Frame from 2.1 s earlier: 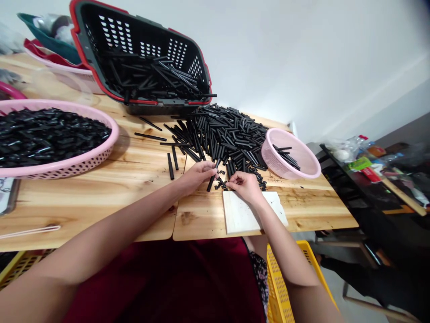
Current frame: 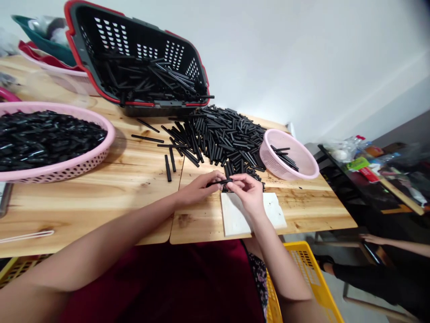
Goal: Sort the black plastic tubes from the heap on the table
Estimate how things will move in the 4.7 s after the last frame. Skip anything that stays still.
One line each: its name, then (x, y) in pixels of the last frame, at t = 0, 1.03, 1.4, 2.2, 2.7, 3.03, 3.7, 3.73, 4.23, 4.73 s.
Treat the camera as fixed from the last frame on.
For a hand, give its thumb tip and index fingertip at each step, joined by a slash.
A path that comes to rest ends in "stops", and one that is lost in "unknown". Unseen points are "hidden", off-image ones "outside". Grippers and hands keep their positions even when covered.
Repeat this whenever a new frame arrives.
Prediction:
black plastic tube: (222, 182) (204, 170) (204, 170) (213, 176) (213, 178) (213, 177) (219, 180) (219, 181) (234, 181) (232, 184)
left hand: (224, 186)/(228, 184) (217, 169)/(214, 173) (217, 169)/(215, 174) (221, 178)/(221, 181) (220, 180)/(222, 177) (220, 180)/(222, 178) (220, 185)/(224, 180) (221, 185)/(224, 180) (193, 164)/(194, 162) (193, 160)/(193, 163)
right hand: (229, 184)/(231, 179) (217, 183)/(216, 185) (217, 190)/(215, 188) (226, 177)/(223, 173) (225, 180)/(225, 170) (224, 182)/(222, 176) (225, 185)/(225, 181) (225, 185)/(225, 181) (246, 188)/(247, 185) (246, 190)/(246, 187)

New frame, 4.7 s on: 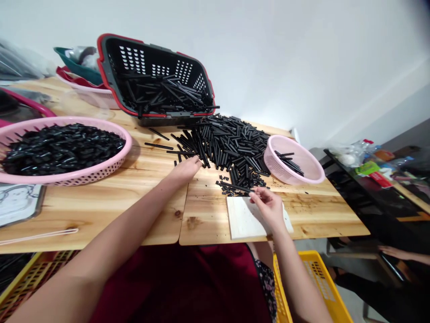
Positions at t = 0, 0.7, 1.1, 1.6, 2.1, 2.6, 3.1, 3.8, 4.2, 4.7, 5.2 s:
black plastic tube: (238, 188) (247, 188) (250, 189) (259, 188) (266, 194) (255, 192) (253, 194) (242, 193) (236, 194) (228, 189) (227, 188)
black plastic tube: (179, 153) (220, 180) (220, 180) (212, 171) stops
black plastic tube: hidden hidden hidden hidden (230, 173) (226, 183) (225, 185) (223, 186) (224, 188) (217, 184) (216, 183)
left hand: (200, 166)/(200, 168) (223, 183)/(228, 179) (225, 183)/(229, 178) (226, 179)/(230, 178) (231, 177)/(231, 174) (230, 188)/(232, 183) (229, 189)/(232, 186) (230, 193)/(229, 187) (232, 197)/(231, 191) (228, 191)/(230, 187) (228, 190)/(231, 186)
right hand: (251, 194)/(251, 191) (260, 197)/(262, 192) (264, 196)/(265, 192) (270, 197)/(271, 194) (276, 201)/(275, 199) (269, 201)/(269, 198) (268, 205)/(268, 200) (256, 200)/(256, 197) (250, 200)/(250, 197) (238, 198)/(238, 192) (237, 198)/(236, 193)

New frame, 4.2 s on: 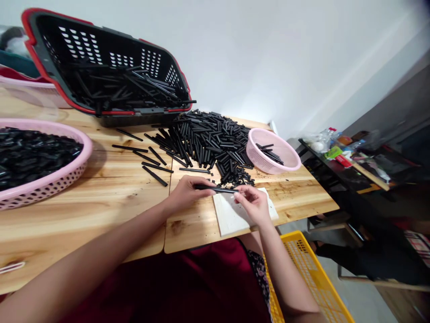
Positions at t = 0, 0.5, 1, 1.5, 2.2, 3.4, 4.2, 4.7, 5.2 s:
black plastic tube: (221, 190) (211, 187) (211, 186) (209, 185) (221, 191) (229, 195) (215, 189) (210, 187) (209, 186)
black plastic tube: (208, 187) (200, 183) (198, 182) (207, 177) (217, 192) (225, 193) (211, 185) (206, 182) (206, 181)
small black plastic cap: hidden hidden hidden hidden hidden hidden (201, 175) (132, 194) (132, 194)
left hand: (216, 195)/(216, 188) (212, 189)/(214, 184) (212, 188)/(214, 184) (214, 189)/(212, 199) (219, 196)/(213, 207) (218, 195)/(216, 193) (208, 177)/(212, 183) (212, 181)/(212, 191) (211, 182)/(213, 181)
right hand: (235, 195)/(235, 191) (223, 195)/(223, 188) (222, 195)/(221, 189) (212, 200)/(210, 177) (231, 184)/(227, 188) (244, 194)/(244, 207) (224, 201)/(225, 211) (218, 200)/(216, 212) (214, 199)/(214, 210)

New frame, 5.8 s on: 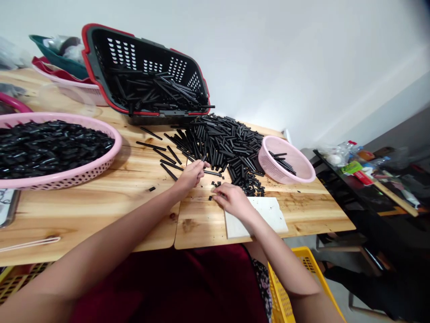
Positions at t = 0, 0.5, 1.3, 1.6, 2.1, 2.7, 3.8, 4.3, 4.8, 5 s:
black plastic tube: (204, 168) (214, 177) (219, 182) (219, 182) (218, 181) (208, 171) stops
left hand: (205, 162)/(209, 167) (218, 181)/(214, 190) (220, 185)/(224, 181) (222, 185)/(224, 182) (222, 184)/(223, 183) (215, 175)/(215, 172) (211, 170)/(211, 169) (212, 170)/(211, 168) (214, 172)/(213, 171) (214, 173)/(213, 172)
right hand: (216, 197)/(214, 194) (227, 178)/(225, 177) (229, 181)/(224, 179) (230, 182)/(224, 178) (226, 184)/(225, 175) (226, 182)/(224, 177) (214, 184)/(213, 183) (218, 173)/(217, 171) (218, 172)/(219, 163) (217, 173)/(219, 167)

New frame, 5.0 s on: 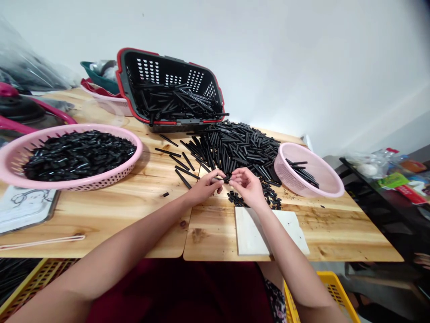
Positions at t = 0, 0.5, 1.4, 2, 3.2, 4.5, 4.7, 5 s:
right hand: (230, 182)/(232, 175) (228, 181)/(231, 179) (236, 202)/(238, 200) (234, 198)/(231, 198) (231, 203)/(232, 204) (232, 182)/(233, 179) (233, 182)/(235, 181) (233, 185)/(232, 184)

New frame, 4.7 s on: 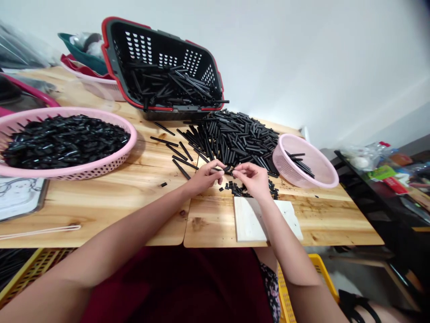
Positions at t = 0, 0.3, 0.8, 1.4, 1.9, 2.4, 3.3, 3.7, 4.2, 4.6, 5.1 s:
left hand: (227, 172)/(225, 170) (227, 173)/(226, 170) (229, 174)/(227, 173) (229, 175)/(228, 173) (229, 177)/(227, 176) (231, 177)/(225, 177) (227, 172)/(220, 173) (228, 173)/(221, 174) (229, 175)/(221, 176) (232, 179)/(225, 180) (231, 182)/(227, 179)
right hand: (232, 172)/(234, 171) (232, 175)/(231, 174) (231, 173)/(232, 170) (232, 175)/(232, 166) (229, 178)/(228, 173) (230, 178)/(228, 173) (242, 208)/(235, 206) (234, 183)/(231, 184) (234, 178)/(237, 177) (236, 174)/(237, 169) (232, 176)/(234, 174)

